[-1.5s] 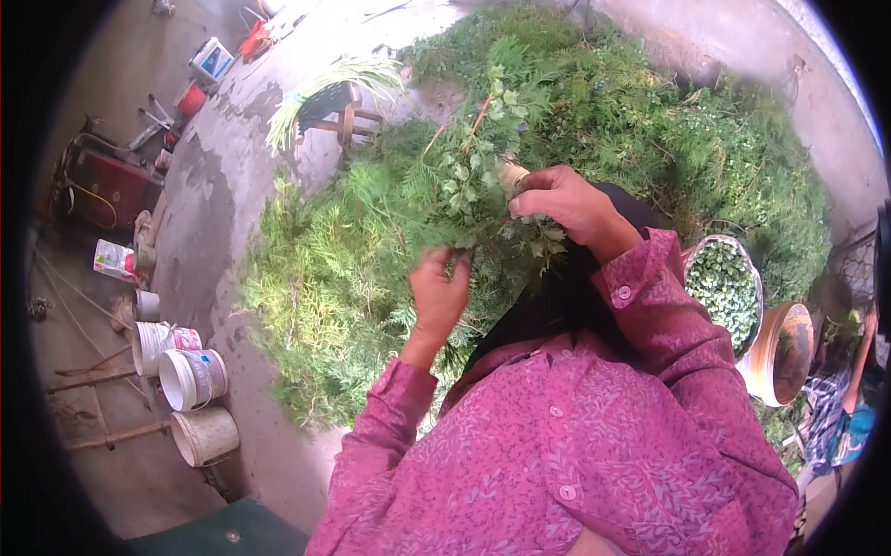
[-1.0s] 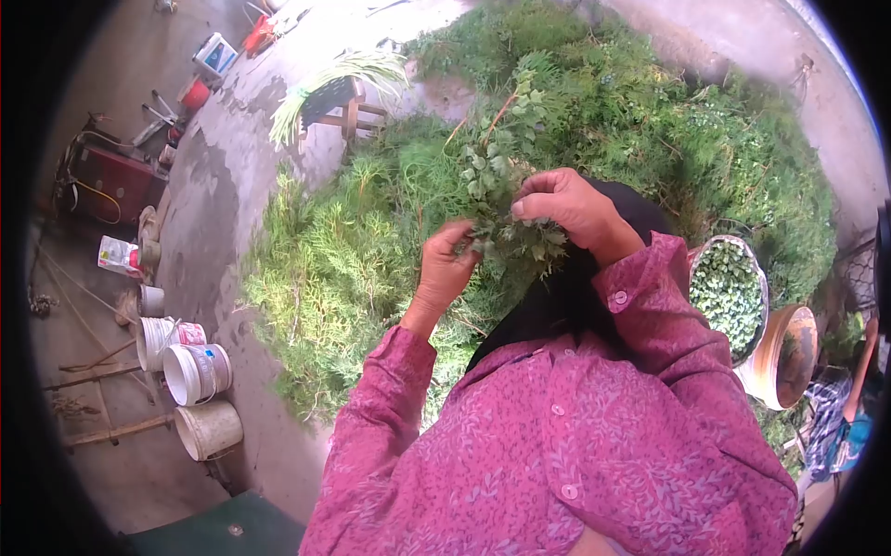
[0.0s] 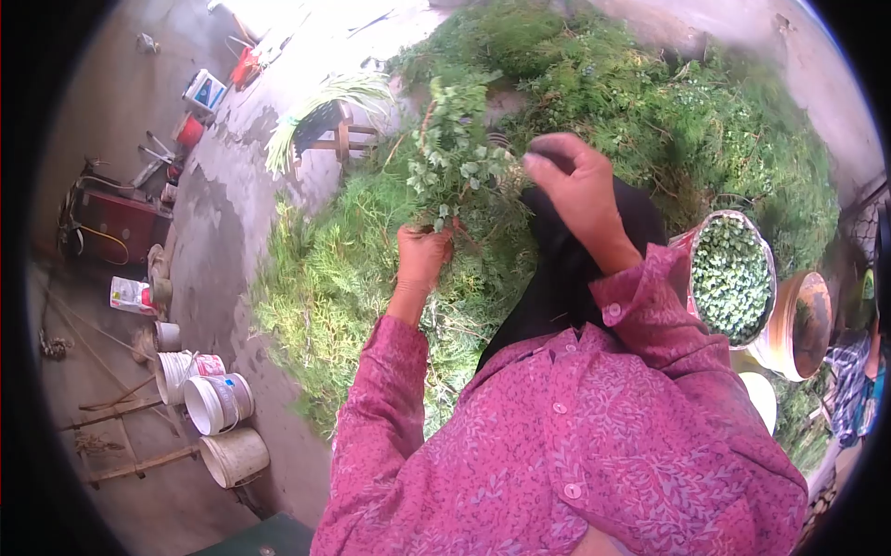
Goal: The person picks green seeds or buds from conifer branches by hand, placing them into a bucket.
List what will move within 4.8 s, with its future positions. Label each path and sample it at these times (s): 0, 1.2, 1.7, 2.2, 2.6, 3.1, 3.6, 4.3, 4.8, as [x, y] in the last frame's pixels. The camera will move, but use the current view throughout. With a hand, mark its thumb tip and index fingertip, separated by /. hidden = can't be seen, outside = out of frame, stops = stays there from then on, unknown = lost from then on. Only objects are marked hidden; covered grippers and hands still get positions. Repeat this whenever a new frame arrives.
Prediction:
conifer branch with green seed cones: [457, 167] [467, 169] [475, 171] [479, 177] [473, 174] [479, 176] [464, 175] [477, 174] [485, 181]
left hand: [456, 226]/[456, 218] [474, 235]/[479, 228] [478, 242]/[481, 231] [488, 247]/[494, 234] [484, 248]/[485, 233] [489, 249]/[492, 236] [486, 231]/[478, 231] [482, 241]/[482, 230] [480, 241]/[480, 229]
right hand: [525, 165]/[528, 153] [488, 227]/[488, 224] [512, 207]/[507, 198] [492, 250]/[487, 228] [498, 233]/[490, 237] [483, 252]/[480, 235] [509, 216]/[502, 220] [480, 247]/[496, 234] [490, 253]/[484, 241]

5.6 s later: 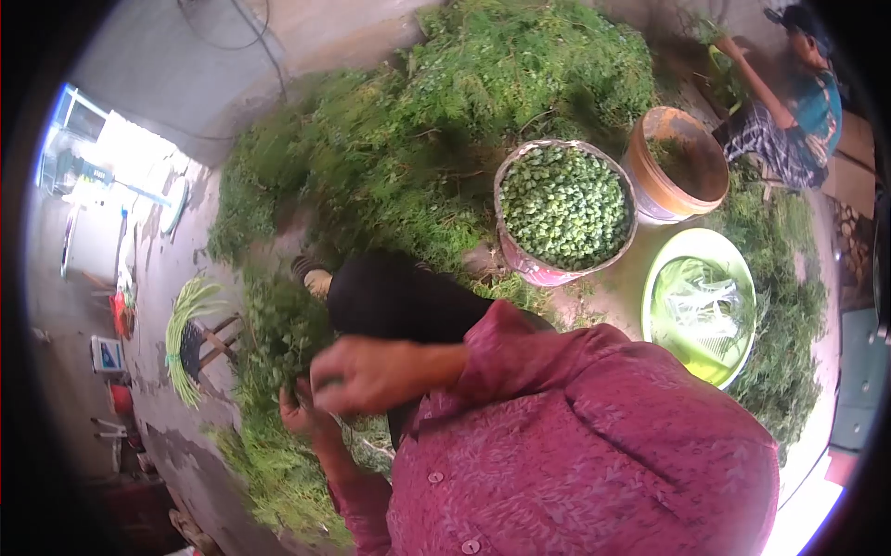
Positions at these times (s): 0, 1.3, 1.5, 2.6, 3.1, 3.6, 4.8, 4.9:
conifer branch with green seed cones: [285, 341] [253, 378] [255, 375] [261, 361] [264, 359] [266, 358] [263, 370] [258, 373]
left hand: [299, 377]/[297, 371] [276, 402]/[274, 392] [279, 399]/[279, 391] [291, 391]/[288, 384] [289, 391]/[284, 380] [288, 390]/[282, 382] [270, 408]/[271, 397] [270, 405]/[270, 395]
right hand: [330, 393]/[328, 386] [282, 408]/[273, 383] [296, 411]/[274, 382] [282, 369]/[286, 365] [296, 380]/[289, 363] [297, 376]/[291, 362] [304, 384]/[301, 383] [302, 394]/[302, 387]

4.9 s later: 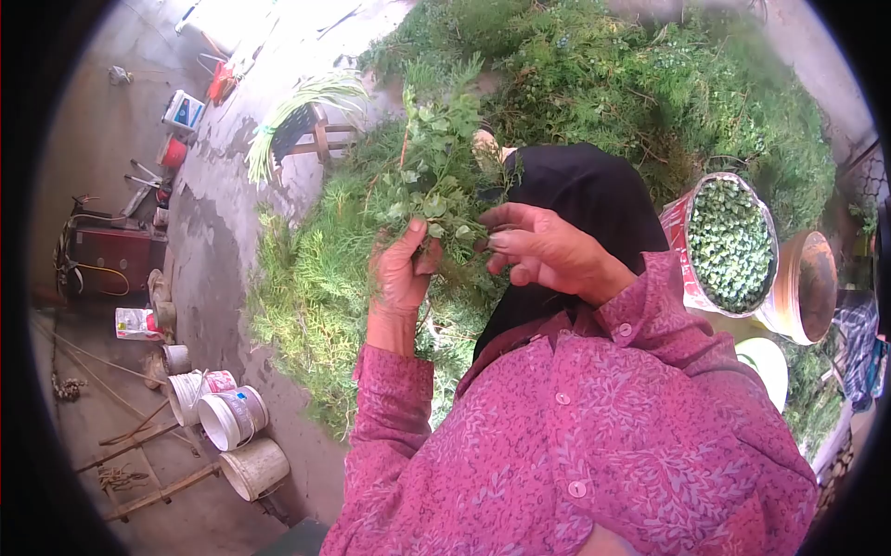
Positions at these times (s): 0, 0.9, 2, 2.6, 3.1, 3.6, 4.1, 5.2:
conifer branch with green seed cones: [439, 178] [438, 184] [449, 171] [412, 178] [419, 176] [423, 149] [419, 163] [440, 159]
left hand: [417, 220]/[417, 211] [421, 219]/[429, 208] [432, 219]/[431, 205] [371, 223]/[386, 219] [381, 211]/[387, 206] [390, 187]/[398, 184] [397, 183]/[407, 186] [423, 188]/[426, 188]
right hand: [502, 233]/[486, 225] [461, 240]/[456, 213] [474, 219]/[469, 204] [727, 167]/[722, 161] [743, 207]/[740, 201] [555, 187]/[542, 177] [466, 220]/[457, 198] [468, 230]/[451, 202]

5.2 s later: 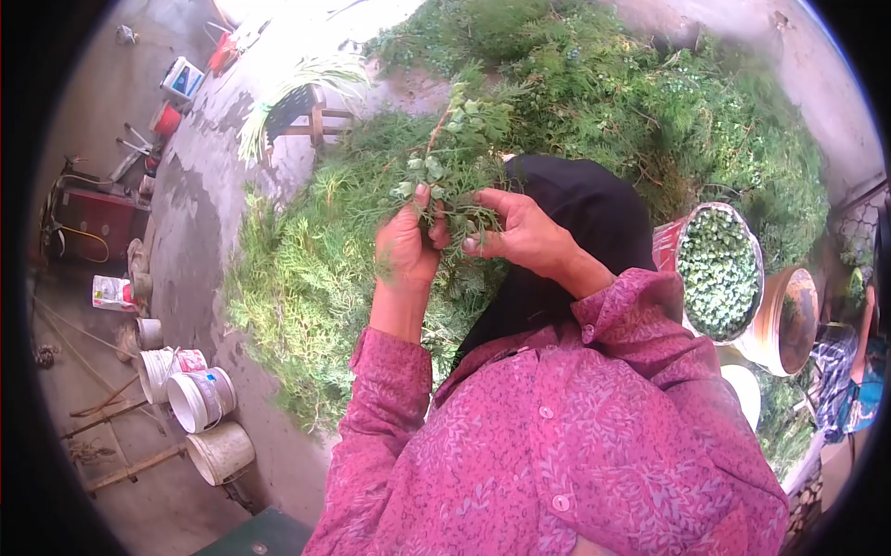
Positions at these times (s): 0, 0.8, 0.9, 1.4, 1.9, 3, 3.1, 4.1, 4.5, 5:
conifer branch with green seed cones: [445, 160] [412, 155] [418, 159] [448, 161] [432, 174] [439, 187] [439, 189] [445, 182] [457, 181] [414, 190]
small green seed cone: hidden hidden hidden hidden hidden hidden hidden hidden [467, 236] [434, 238]
left hand: [423, 188]/[426, 188] [408, 192]/[403, 190] [415, 197]/[410, 195] [451, 214]/[442, 208] [422, 230]/[417, 220] [463, 261]/[458, 254] [461, 271]/[456, 263] [427, 243]/[429, 233] [429, 241]/[440, 248] [409, 255]/[405, 247]
right hand: [468, 238]/[452, 206] [499, 202]/[490, 207] [501, 193]/[492, 193] [468, 231]/[484, 226] [488, 214]/[479, 211] [468, 267]/[469, 251] [472, 278]/[469, 267] [731, 254]/[740, 243] [625, 239]/[611, 220] [504, 270]/[499, 277]

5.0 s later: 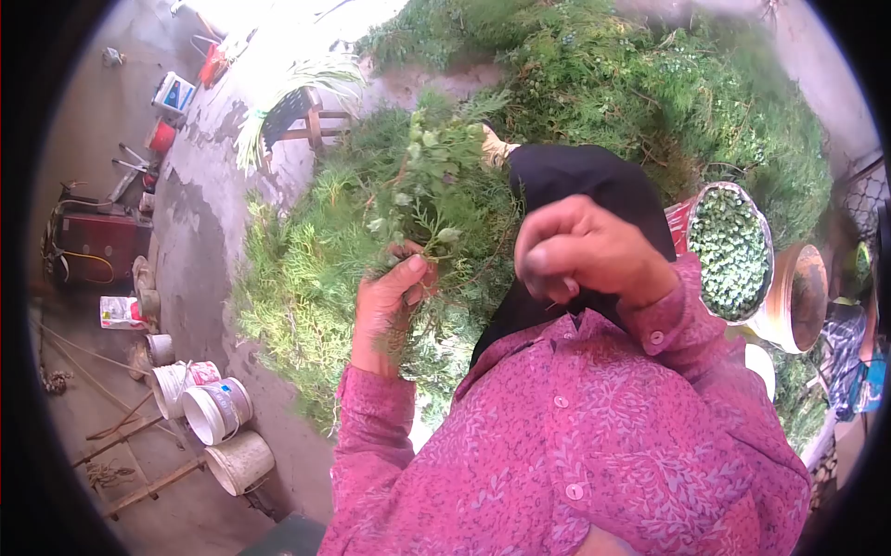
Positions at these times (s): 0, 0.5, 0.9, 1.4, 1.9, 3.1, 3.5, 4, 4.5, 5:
conifer branch with green seed cones: [425, 188] [434, 193] [431, 198] [444, 201] [445, 207] [420, 200] [400, 197] [405, 203] [419, 214] [471, 214]
small green seed cone: [448, 235] [463, 244] [526, 259] hidden hidden hidden hidden hidden hidden hidden
left hand: [424, 255]/[419, 246] [441, 265]/[439, 255] [457, 268]/[454, 259] [485, 280]/[480, 269] [490, 300]/[488, 271] [428, 279]/[431, 263] [374, 270]/[394, 258] [363, 281]/[389, 276] [433, 293]/[433, 279] [506, 316]/[508, 302]
right hand: [526, 266]/[521, 273] [469, 258]/[482, 234] [546, 256]/[519, 264] [468, 281]/[460, 259] [476, 297]/[470, 281] [755, 185]/[751, 176] [752, 211]/[753, 204] [451, 272]/[453, 248] [447, 247]/[447, 243] [443, 240]/[442, 209]

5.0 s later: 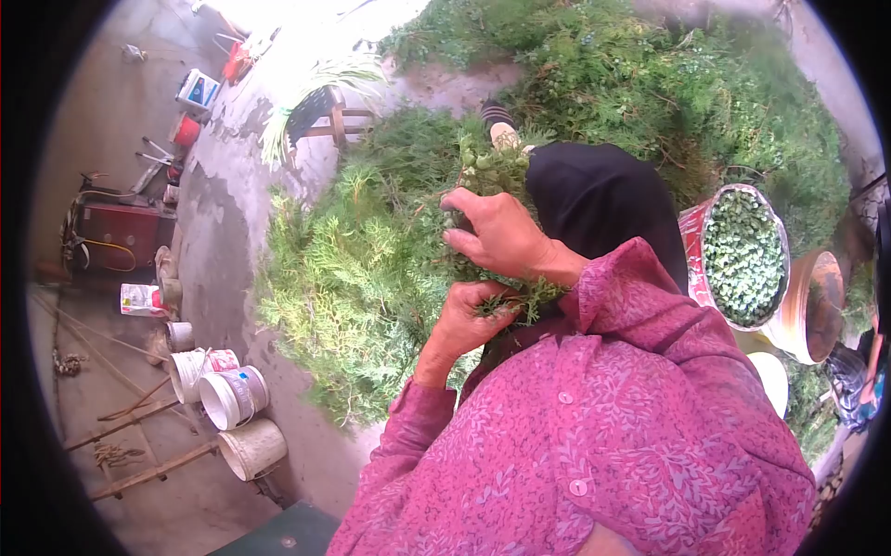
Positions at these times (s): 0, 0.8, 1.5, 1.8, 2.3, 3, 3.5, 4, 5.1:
conifer branch with green seed cones: [480, 208] [470, 213] [463, 216] [444, 214] [330, 204] [385, 201] [328, 208] [332, 199] [445, 192]
left hand: [513, 309]/[515, 295] [460, 285]/[452, 277] [452, 277]/[452, 271] [426, 275]/[426, 268] [340, 273]/[335, 272] [396, 257]/[389, 256] [354, 236]/[365, 245] [387, 236]/[380, 235] [439, 247]/[432, 227]

